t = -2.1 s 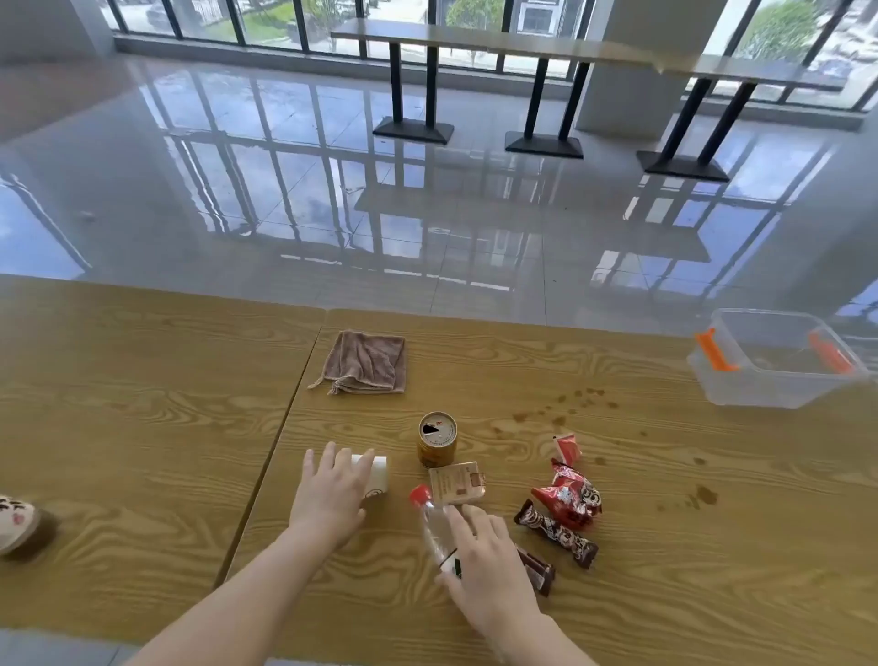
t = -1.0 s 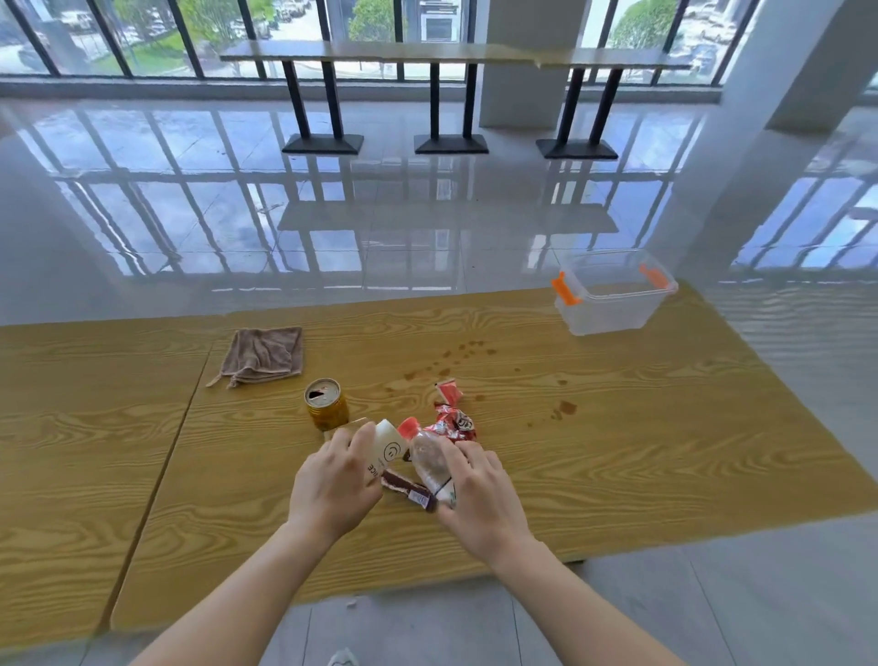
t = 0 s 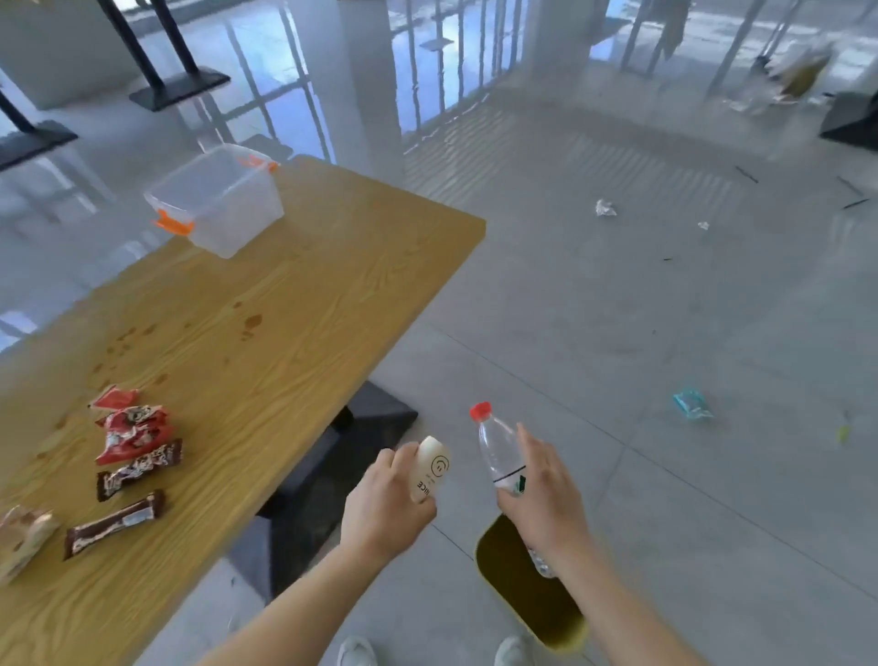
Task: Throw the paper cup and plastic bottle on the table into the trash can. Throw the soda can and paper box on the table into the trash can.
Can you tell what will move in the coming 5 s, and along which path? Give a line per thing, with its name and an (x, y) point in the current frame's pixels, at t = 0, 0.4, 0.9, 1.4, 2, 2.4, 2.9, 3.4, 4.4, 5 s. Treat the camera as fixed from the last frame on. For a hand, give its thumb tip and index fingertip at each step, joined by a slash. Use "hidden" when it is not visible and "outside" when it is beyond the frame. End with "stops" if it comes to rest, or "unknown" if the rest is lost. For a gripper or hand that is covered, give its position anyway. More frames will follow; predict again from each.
white paper cup: (428, 467) (502, 528) (505, 565) (519, 577) (548, 573) stops
clear plastic bottle with red cap: (509, 474) (560, 523) (541, 577) (539, 576) (524, 584) stops
left hand: (435, 494)/(421, 442) (518, 540)/(508, 507) (505, 562)/(509, 539) (513, 573)/(520, 548) (519, 561)/(524, 526) (513, 522)/(513, 483) (467, 478)/(454, 427) (302, 480)/(263, 424) outside outside
right hand: (498, 488)/(521, 423) (553, 522)/(581, 482) (537, 568)/(556, 542) (535, 569)/(553, 544) (547, 556)/(560, 535) (550, 525)/(561, 503) (517, 465)/(527, 425) (358, 452)/(370, 403) (7, 522)/outside (55, 543)/(18, 521)

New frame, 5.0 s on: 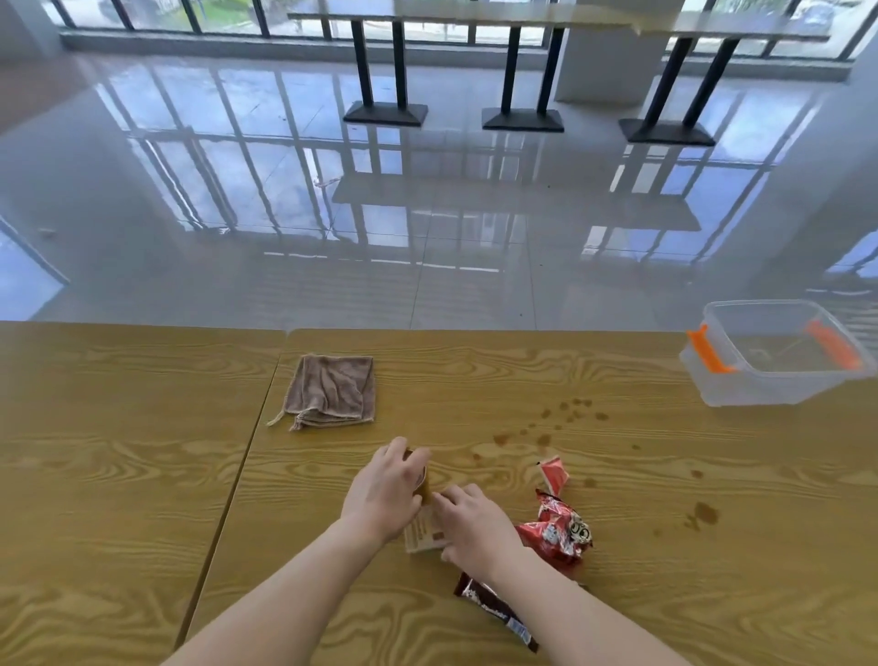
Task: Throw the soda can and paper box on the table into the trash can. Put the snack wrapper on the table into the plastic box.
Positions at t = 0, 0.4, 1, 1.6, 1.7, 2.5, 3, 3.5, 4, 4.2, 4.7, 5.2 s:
gold soda can: (416, 474) (398, 462) (480, 480) outside outside outside outside outside outside stops
small tan paper box: (427, 529) (440, 507) (530, 534) outside outside outside outside outside outside outside hidden hidden
left hand: (415, 492)/(422, 461) (398, 480)/(407, 441) (473, 520)/(490, 482) outside outside outside outside outside outside outside outside outside
right hand: (446, 552)/(437, 500) (464, 520)/(449, 495) (534, 567)/(549, 516) outside outside outside outside outside outside outside outside outside

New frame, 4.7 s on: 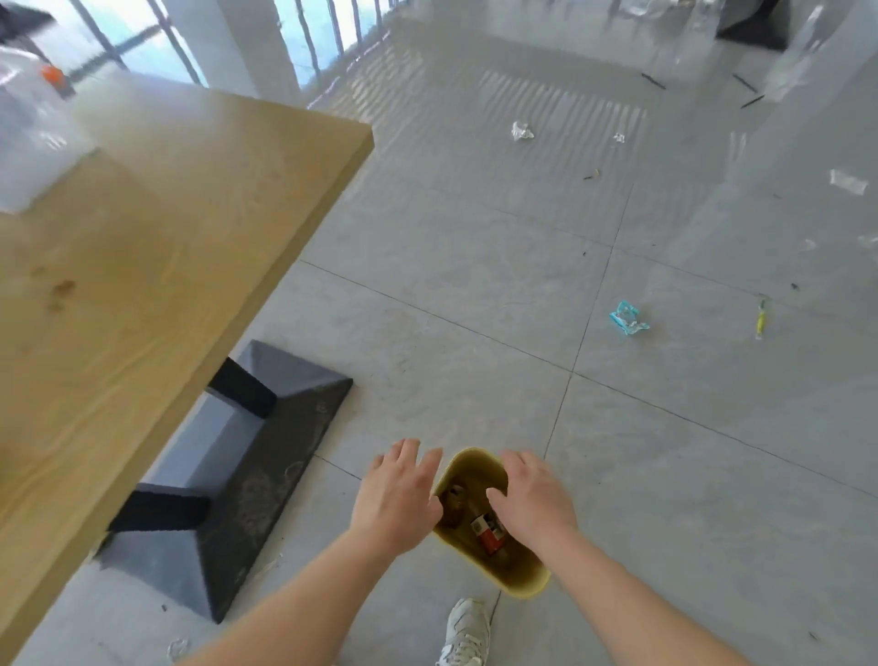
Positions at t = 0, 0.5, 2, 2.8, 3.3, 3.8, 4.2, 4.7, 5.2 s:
clear plastic box with orange latches: (34, 130) (34, 130) (34, 130) (34, 130) (6, 155) outside outside outside outside
left hand: (438, 489)/(438, 443) (314, 479)/(306, 421) outside outside outside outside outside outside outside
right hand: (489, 481)/(499, 452) (410, 437)/(419, 390) outside outside outside (1, 71)/outside outside outside outside

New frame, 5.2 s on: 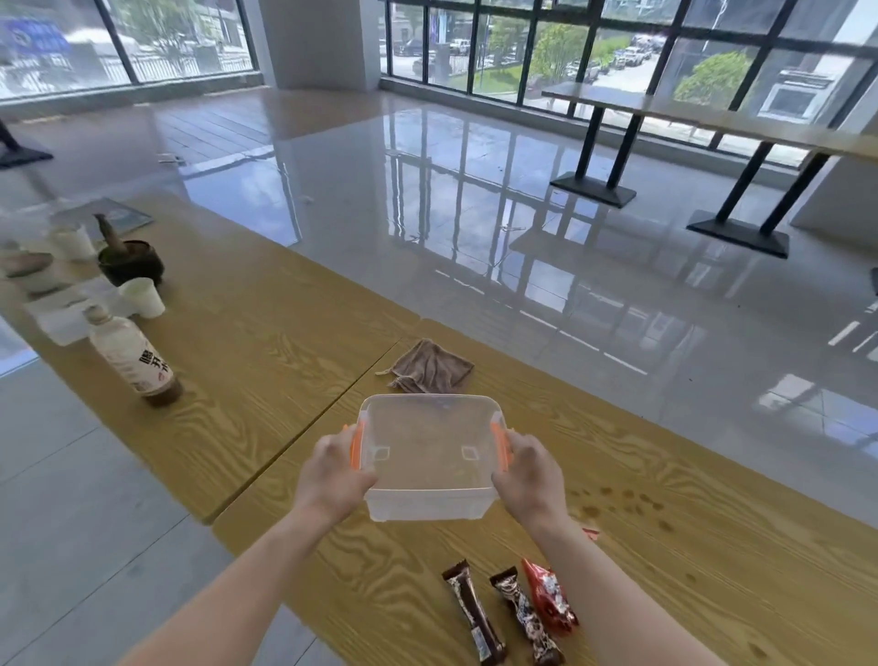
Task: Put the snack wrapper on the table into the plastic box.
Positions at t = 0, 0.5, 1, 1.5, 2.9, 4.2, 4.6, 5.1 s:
dark brown snack bar wrapper: (473, 612) (473, 612) (473, 612) (480, 614) (457, 446) (422, 465) stops
brown and white patterned snack wrapper: (525, 617) (525, 617) (525, 617) (525, 617) (525, 617) (525, 617) (525, 617) (547, 630)
crumpled red snack bag: (549, 596) (549, 596) (549, 596) (545, 581) (539, 468) (468, 468) stops
left hand: (370, 473)/(368, 445) (370, 472)/(354, 430) (460, 541)/(473, 497) (496, 590)/(464, 558) (463, 457)/(458, 405) (493, 479)/(498, 438) (510, 560)/(545, 536) (523, 602)/(529, 605)
right hand: (495, 462)/(498, 434) (490, 462)/(497, 443) (582, 502)/(585, 472) (529, 595)/(549, 538) (525, 486)/(545, 433) (549, 464)/(555, 431) (584, 522)/(582, 488) (586, 548)/(565, 519)

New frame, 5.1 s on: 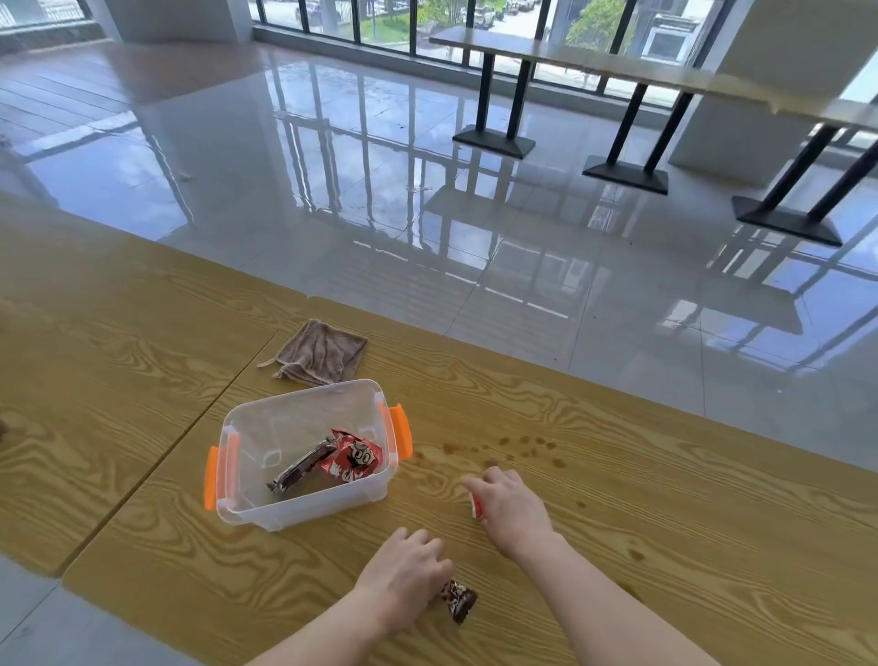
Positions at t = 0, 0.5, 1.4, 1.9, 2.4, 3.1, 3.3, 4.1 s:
clear plastic box with orange latches: (306, 455) (306, 455) (306, 455) (306, 455) (307, 454) (341, 439) (387, 432) (632, 476)
brown and white patterned snack wrapper: (450, 593) (448, 576) (292, 428) (290, 486) stops
small red snack packet: (477, 503) (483, 504) (389, 412) (566, 439) (757, 469) stops
left hand: (426, 572)/(434, 572) (405, 611)/(415, 600) (304, 437)/(302, 431) (273, 457)/(266, 426) (233, 469)/(225, 440) (266, 425)/(262, 431) (314, 413)/(311, 408) (549, 430)/(549, 430)
right hand: (485, 503)/(465, 479) (489, 507)/(480, 491) (378, 427)/(368, 397) (350, 428)/(347, 395) (365, 432)/(379, 393) (413, 424)/(424, 384) (459, 423)/(473, 385) (720, 494)/(744, 451)

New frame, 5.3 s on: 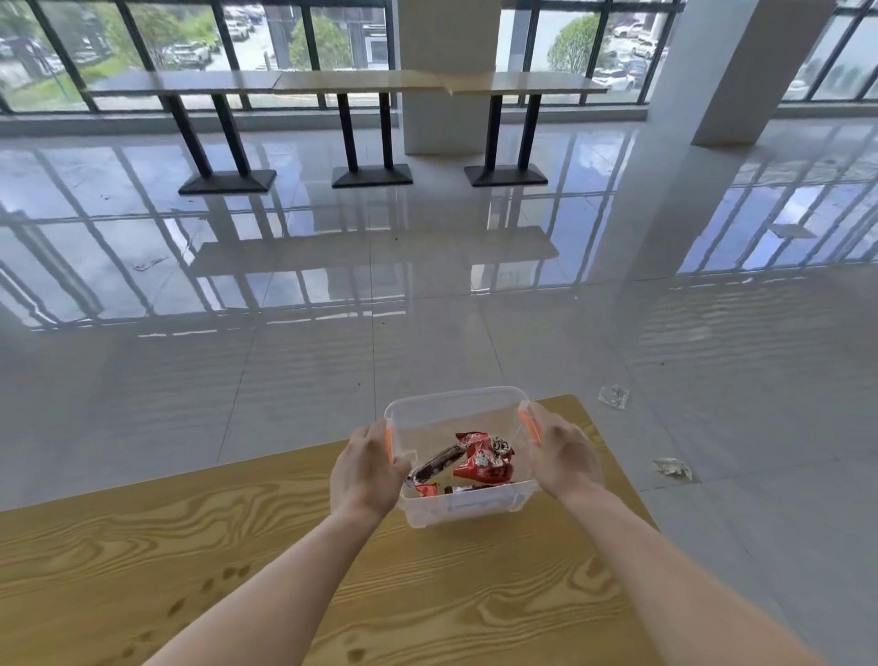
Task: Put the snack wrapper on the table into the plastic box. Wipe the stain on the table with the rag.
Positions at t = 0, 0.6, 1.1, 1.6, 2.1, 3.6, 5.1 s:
clear plastic box with orange latches: (460, 456) (468, 440) (468, 438) (477, 438) stops
left hand: (400, 455)/(395, 441) (415, 444)/(404, 423) (417, 434)/(387, 399) (342, 477)/(307, 429) (92, 627)/(47, 548) outside outside
right hand: (525, 427)/(525, 406) (535, 418)/(532, 392) (529, 419)/(528, 391) (454, 453)/(449, 417) (270, 552)/(277, 498) outside outside

